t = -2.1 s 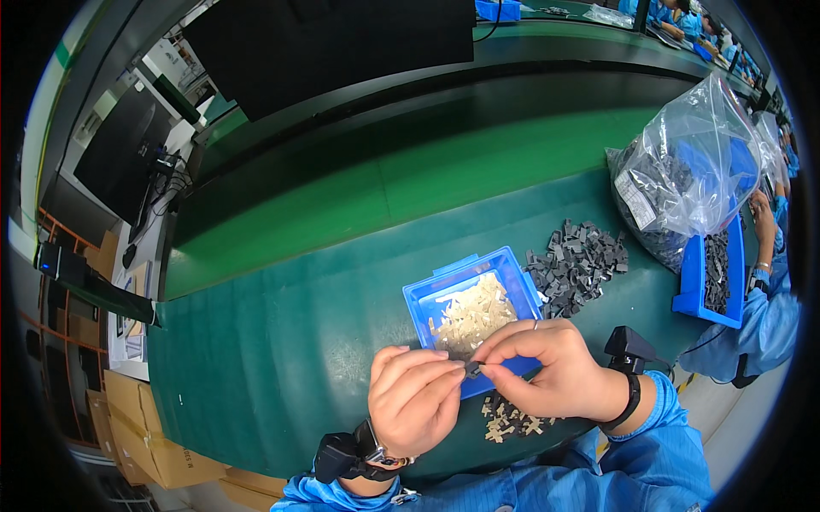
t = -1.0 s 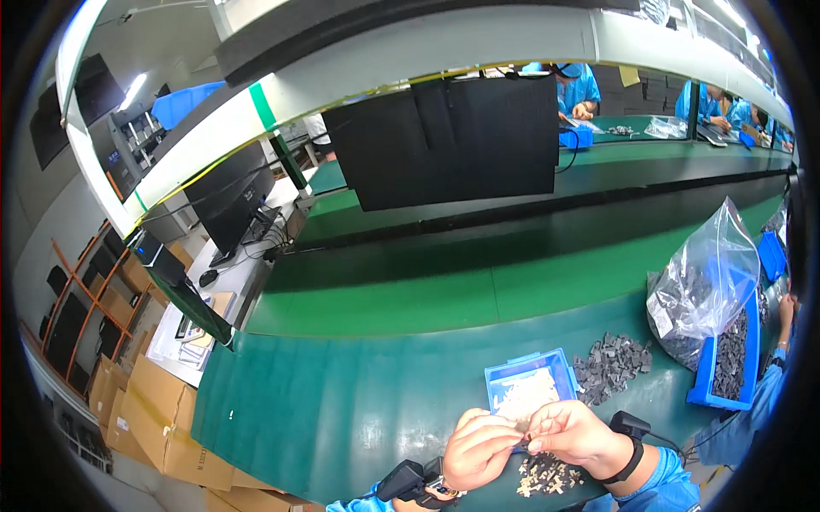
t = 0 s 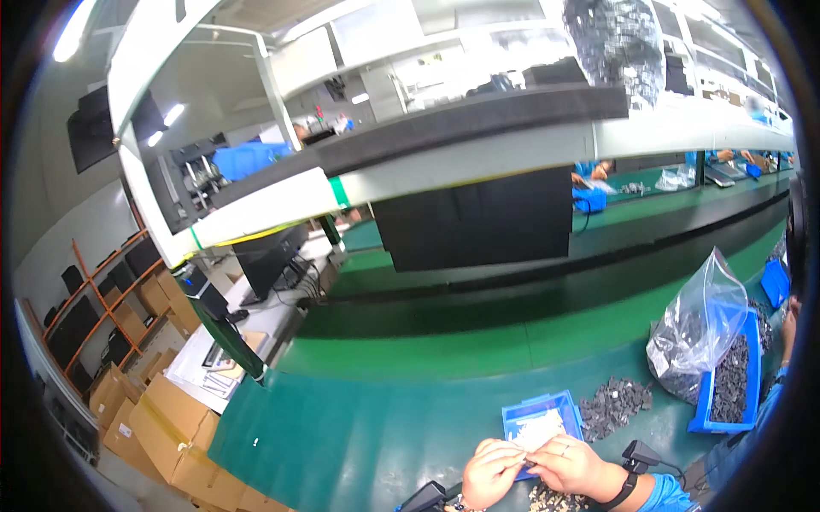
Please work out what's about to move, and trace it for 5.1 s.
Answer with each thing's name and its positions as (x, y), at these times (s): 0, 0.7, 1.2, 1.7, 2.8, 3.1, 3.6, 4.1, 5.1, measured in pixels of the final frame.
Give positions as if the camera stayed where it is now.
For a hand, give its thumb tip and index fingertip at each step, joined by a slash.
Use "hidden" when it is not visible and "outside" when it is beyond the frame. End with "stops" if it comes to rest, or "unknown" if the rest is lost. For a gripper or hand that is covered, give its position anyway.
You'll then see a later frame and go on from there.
small dark gray plastic housing: (529, 460) (530, 455) (543, 464) (730, 381) hidden hidden hidden hidden hidden
left hand: (522, 459)/(522, 456) (524, 456)/(522, 456) (534, 466)/(533, 465) (519, 466)/(517, 467) (536, 466)/(535, 464) (539, 461)/(537, 459) (540, 462)/(537, 459) (539, 462)/(536, 460) (530, 465)/(528, 462)
right hand: (532, 470)/(528, 457) (528, 462)/(529, 456) (543, 470)/(545, 463) (725, 391)/(731, 377) (580, 484)/(577, 481) (581, 478)/(578, 477) (585, 481)/(586, 479) (582, 481)/(586, 478) (585, 485)/(580, 476)

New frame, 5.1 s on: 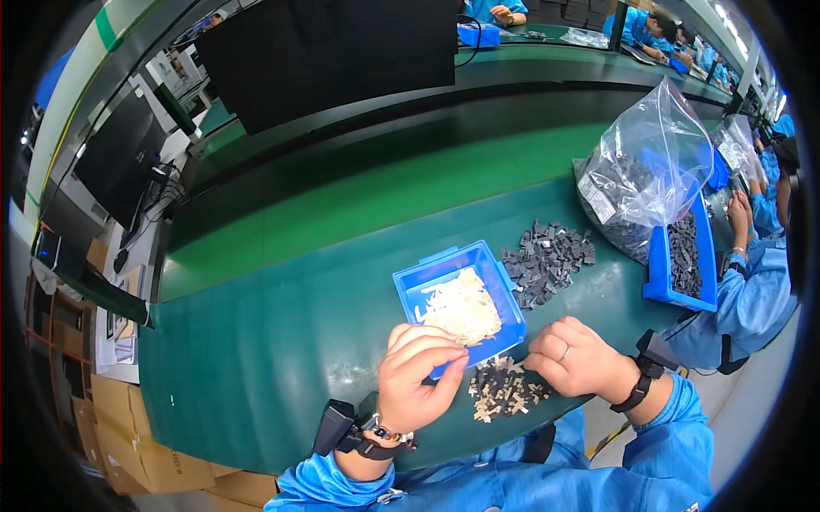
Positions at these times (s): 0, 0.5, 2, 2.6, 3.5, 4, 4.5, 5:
small black and tan adhesive flex strip: hidden (489, 363) (451, 347) (462, 348) (460, 346) (452, 348) (467, 343) (470, 330)
left hand: (462, 356)/(458, 354) (479, 374)/(476, 363) (446, 356)/(426, 313) (449, 363)/(446, 328) (446, 355)/(438, 325) (447, 357)/(443, 354) (457, 353)/(458, 350) (450, 355)/(453, 352)
right hand: (541, 371)/(532, 360) (514, 365)/(502, 353) (472, 354)/(456, 340) (484, 351)/(470, 336) (475, 352)/(471, 343) (471, 355)/(466, 344) (481, 350)/(473, 343) (482, 354)/(468, 346)

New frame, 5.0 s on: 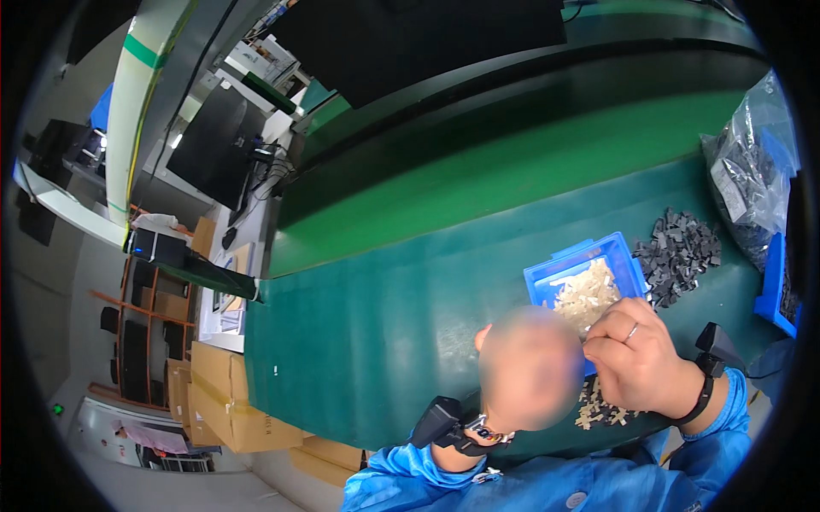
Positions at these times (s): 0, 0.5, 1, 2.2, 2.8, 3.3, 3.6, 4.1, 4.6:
small black and tan adhesive flex strip: (593, 333) (598, 319) (590, 342) (601, 345) (606, 354) (654, 242) (666, 188) (665, 185) (598, 341)
left hand: (567, 355)/(570, 352) (560, 347)/(564, 344) (569, 352)/(572, 349) (587, 354)/(589, 345) (594, 363)/(603, 349) (567, 356)/(565, 343) (566, 358)/(565, 346) (574, 360)/(574, 351) (577, 361)/(578, 349)
right hand: (598, 359)/(588, 351) (611, 328)/(606, 320) (597, 341)/(604, 331) (596, 356)/(610, 345) (608, 357)/(612, 353) (691, 234)/(693, 228) (684, 217)/(673, 191) (690, 217)/(672, 189) (603, 359)/(599, 338)

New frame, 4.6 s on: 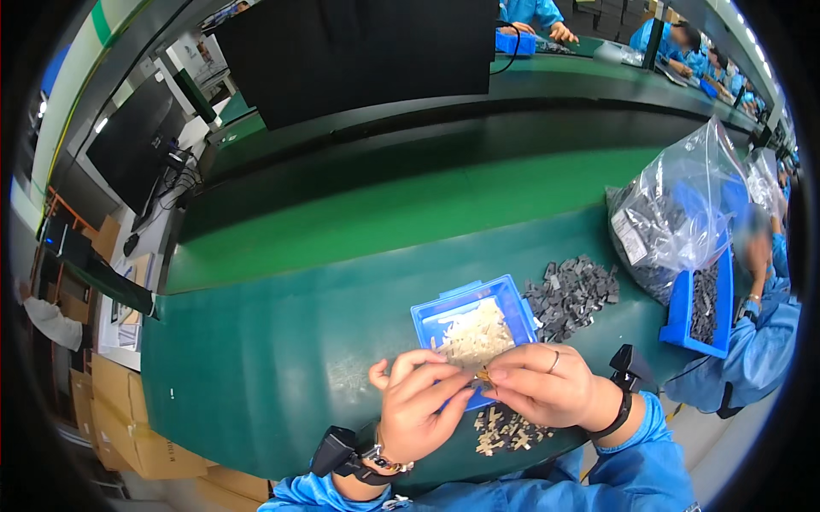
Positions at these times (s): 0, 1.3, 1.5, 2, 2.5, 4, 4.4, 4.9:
small dark gray plastic housing: (480, 383) (465, 388) (467, 388) (467, 388) (487, 388) hidden (714, 298) hidden
left hand: (467, 393)/(466, 382) (440, 390)/(452, 389) (442, 391)/(453, 390) (437, 393)/(451, 391) (458, 395)/(473, 388) (439, 392)/(442, 394) (449, 379)/(448, 378) (455, 371)/(460, 366)
right hand: (492, 390)/(485, 371) (482, 396)/(482, 391) (481, 396)/(484, 391) (475, 401)/(476, 393) (488, 405)/(508, 393) (533, 390)/(533, 376) (706, 313)/(714, 294) (535, 416)/(529, 403)

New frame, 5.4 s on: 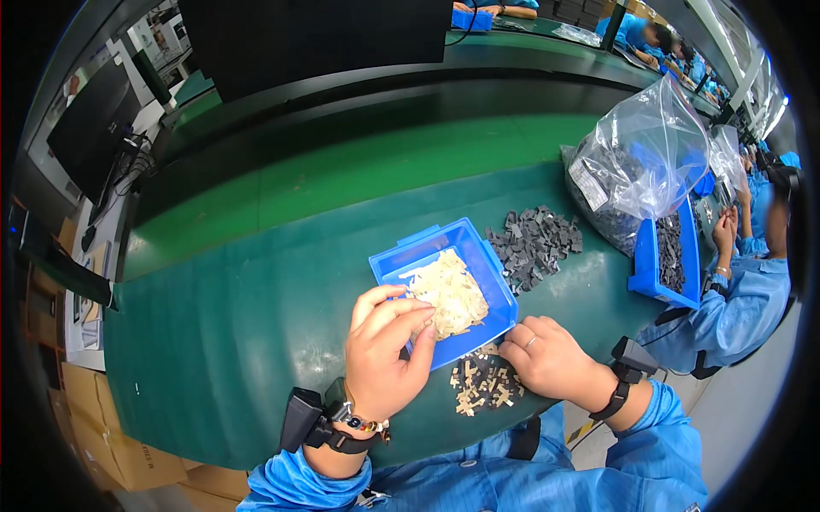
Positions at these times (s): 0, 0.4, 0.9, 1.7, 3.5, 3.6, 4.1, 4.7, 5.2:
small black and tan adhesive flex strip: hidden (465, 331) (420, 325) (414, 329) (431, 328) (432, 326) (438, 328) (441, 334) (431, 333)
left hand: (425, 328)/(429, 315) (441, 343)/(438, 330) (418, 334)/(415, 328) (414, 337)/(418, 339) (424, 339)/(426, 330) (428, 339)/(429, 326) (426, 341)/(434, 330) (433, 345)/(440, 336) (422, 343)/(427, 340)
right hand: (515, 364)/(506, 349) (496, 348)/(484, 330) (452, 344)/(438, 322) (440, 349)/(432, 330) (444, 340)/(441, 336) (444, 338)/(439, 332) (453, 336)/(443, 333) (459, 343)/(447, 337) (460, 350)/(440, 333)

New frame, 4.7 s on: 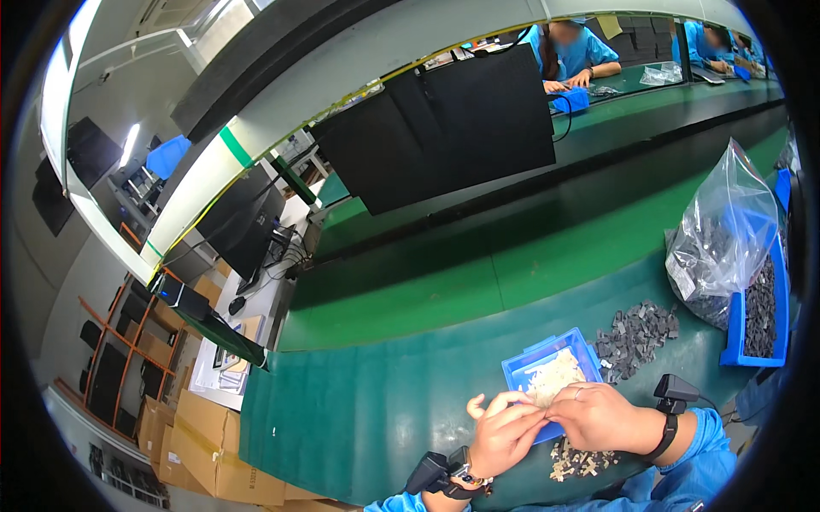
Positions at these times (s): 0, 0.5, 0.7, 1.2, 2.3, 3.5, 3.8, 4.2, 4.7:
small black and tan adhesive flex strip: (546, 413) (538, 413) (540, 415) (543, 410) (534, 410) (620, 290) (617, 303) hidden hidden
left hand: (540, 422)/(546, 415) (531, 420)/(535, 418) (533, 423)/(537, 420) (527, 417)/(532, 413) (534, 419)/(532, 413) (536, 426)/(527, 422) (526, 414)/(515, 394) (539, 426)/(540, 412) (534, 421)/(533, 409)
right hand: (558, 421)/(549, 416) (558, 426)/(544, 413) (554, 424)/(547, 414) (557, 417)/(551, 409) (554, 421)/(541, 409) (637, 307)/(625, 288) (616, 340)/(617, 302) (546, 417)/(545, 389) (549, 421)/(551, 414)

